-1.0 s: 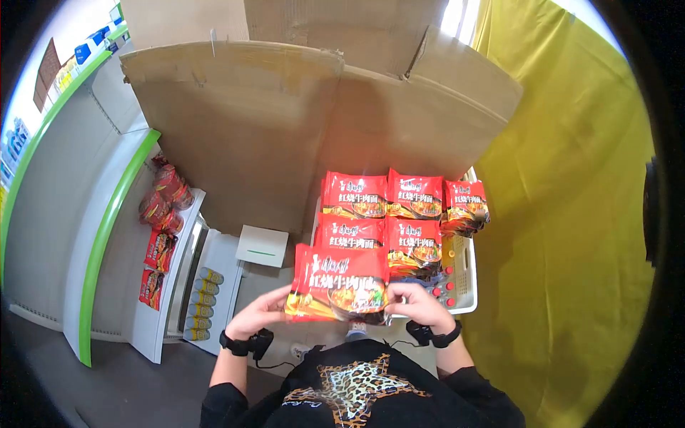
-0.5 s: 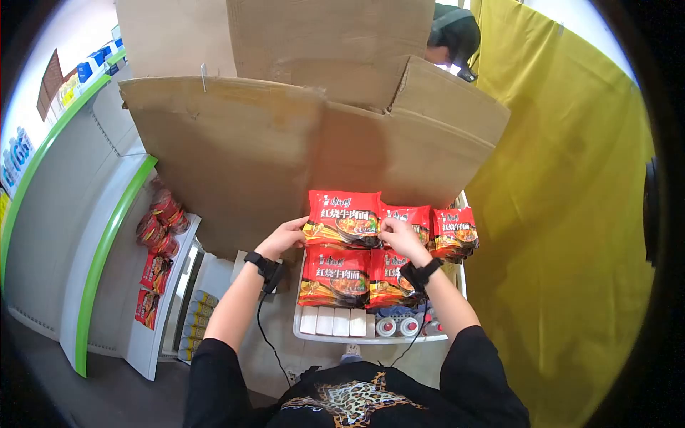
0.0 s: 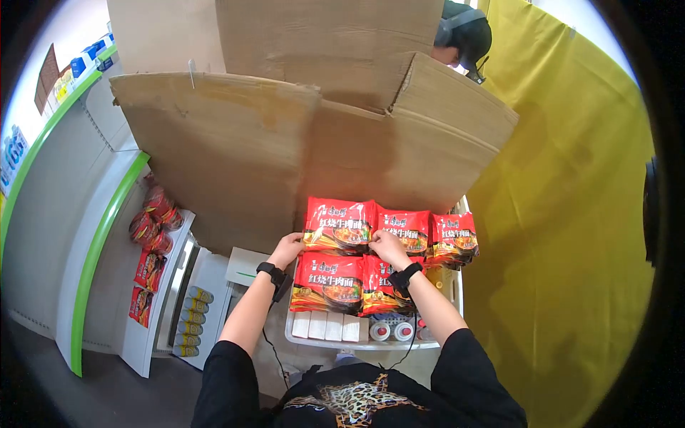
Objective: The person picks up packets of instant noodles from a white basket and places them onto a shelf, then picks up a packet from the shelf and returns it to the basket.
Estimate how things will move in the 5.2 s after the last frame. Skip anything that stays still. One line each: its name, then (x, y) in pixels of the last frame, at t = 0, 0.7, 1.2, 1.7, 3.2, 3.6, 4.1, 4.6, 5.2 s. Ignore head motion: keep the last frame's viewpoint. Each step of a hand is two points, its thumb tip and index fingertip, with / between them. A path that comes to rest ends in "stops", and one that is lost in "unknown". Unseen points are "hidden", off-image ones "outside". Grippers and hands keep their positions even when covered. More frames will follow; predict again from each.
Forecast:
red instant noodle packet: (149, 271) (149, 271) (149, 271) (149, 271) hidden (163, 284) (151, 311) (147, 351) (157, 358)
left hand: (306, 245)/(309, 236) (217, 361)/(219, 357) (175, 380)/(176, 373) (171, 402)/(172, 397) (148, 292)/(151, 291) (155, 289)/(160, 292) (143, 317)/(147, 311) (141, 373)/(142, 358) (150, 388)/(151, 373)
right hand: (371, 243)/(374, 243) (345, 349)/(343, 353) (209, 360)/(218, 360) (187, 371)/(193, 371) (152, 262)/(157, 259) (157, 262)/(164, 257) (162, 294)/(164, 304) (156, 335)/(157, 339) (170, 348)/(170, 351)

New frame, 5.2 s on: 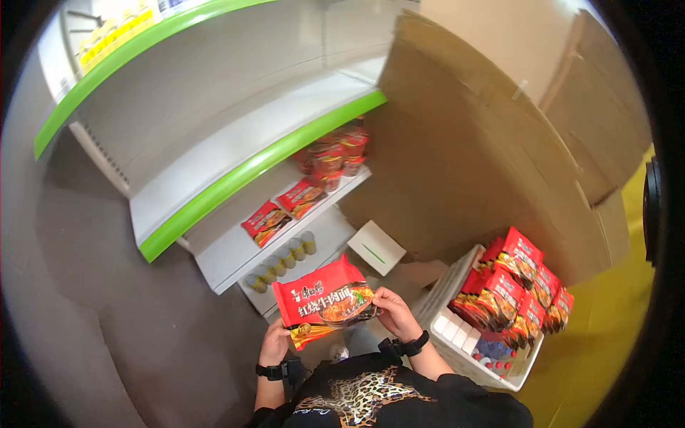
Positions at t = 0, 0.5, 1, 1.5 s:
red instant noodle packet: (324, 301) (379, 314) (464, 338) (530, 337)
left hand: (287, 331)/(298, 313) (336, 321)/(347, 311) (429, 337)/(430, 323) (505, 333)/(503, 327)
right hand: (376, 299)/(374, 302) (423, 320)/(422, 322) (484, 337)/(480, 326) (536, 338)/(531, 331)

